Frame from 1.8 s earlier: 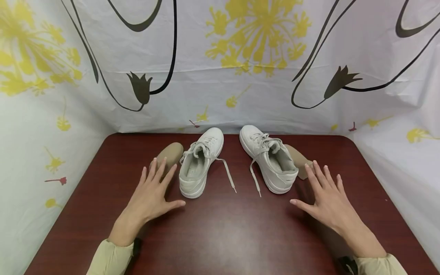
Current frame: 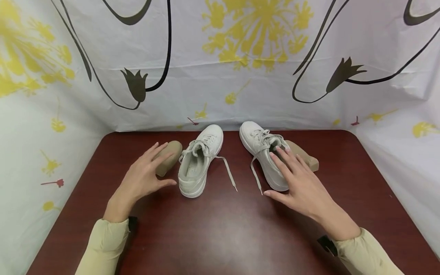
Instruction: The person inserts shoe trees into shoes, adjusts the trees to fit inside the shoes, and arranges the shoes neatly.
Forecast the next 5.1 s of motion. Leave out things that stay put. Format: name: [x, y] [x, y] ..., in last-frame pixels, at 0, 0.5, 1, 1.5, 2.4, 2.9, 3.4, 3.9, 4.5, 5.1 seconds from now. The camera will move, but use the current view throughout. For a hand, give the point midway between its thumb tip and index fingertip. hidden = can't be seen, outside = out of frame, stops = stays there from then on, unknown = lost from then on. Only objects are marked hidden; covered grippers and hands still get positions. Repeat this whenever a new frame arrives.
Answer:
left hand: [178, 169] [175, 167] [173, 166] [172, 166] [171, 165] [170, 163] [169, 161] [172, 160] stops
right hand: [272, 174] [261, 172] [251, 167] [242, 163] [229, 159] [223, 157] [218, 153] [213, 153] [210, 153] [209, 152]

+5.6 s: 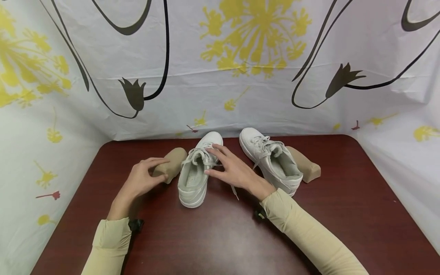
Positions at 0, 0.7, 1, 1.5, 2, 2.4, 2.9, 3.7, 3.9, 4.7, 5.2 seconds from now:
beige shoe tree: [171, 163] [170, 159] [169, 156] [168, 153] [169, 153] [170, 155] [173, 157] [179, 167] [179, 167] [185, 179] [186, 182]
left hand: [171, 168] [171, 164] [169, 161] [170, 157] [170, 157] [169, 158] [174, 162] [180, 172] [181, 173] [187, 181] [189, 180]

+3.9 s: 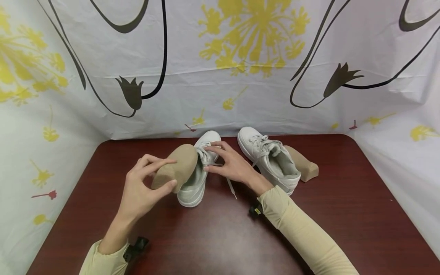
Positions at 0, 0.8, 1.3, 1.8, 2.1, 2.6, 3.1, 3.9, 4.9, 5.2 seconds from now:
beige shoe tree: [177, 167] [182, 178] [184, 182] [185, 184] [186, 185] [186, 183] [185, 177] [187, 178] [189, 175] [190, 174]
left hand: [179, 172] [184, 180] [187, 180] [188, 181] [189, 182] [188, 177] [187, 170] [194, 174] [196, 170] [196, 169]

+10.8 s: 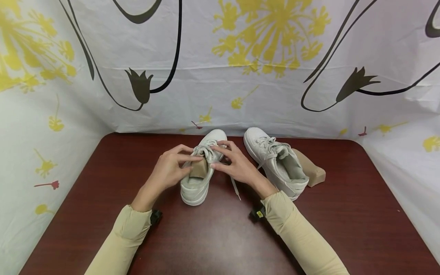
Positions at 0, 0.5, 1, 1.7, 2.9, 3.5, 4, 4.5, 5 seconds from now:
right hand: [215, 157] [215, 157] [215, 156] [215, 156] [217, 158] [224, 159] [220, 160] [216, 161] [215, 160]

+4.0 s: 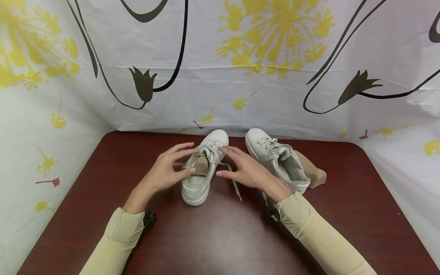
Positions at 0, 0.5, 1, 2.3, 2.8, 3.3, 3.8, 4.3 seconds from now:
white lace-up sneaker: [204, 166] [204, 166] [203, 165] [190, 162] [184, 161] [175, 160] [169, 160] [159, 160]
beige shoe tree: [201, 166] [201, 166] [200, 165] [188, 163] [180, 162] [171, 160] [166, 161] [156, 160]
left hand: [201, 161] [199, 160] [198, 160] [184, 158] [176, 157] [166, 157] [160, 156] [149, 155]
right hand: [222, 160] [218, 161] [217, 160] [201, 156] [194, 155] [184, 155] [179, 154] [169, 153]

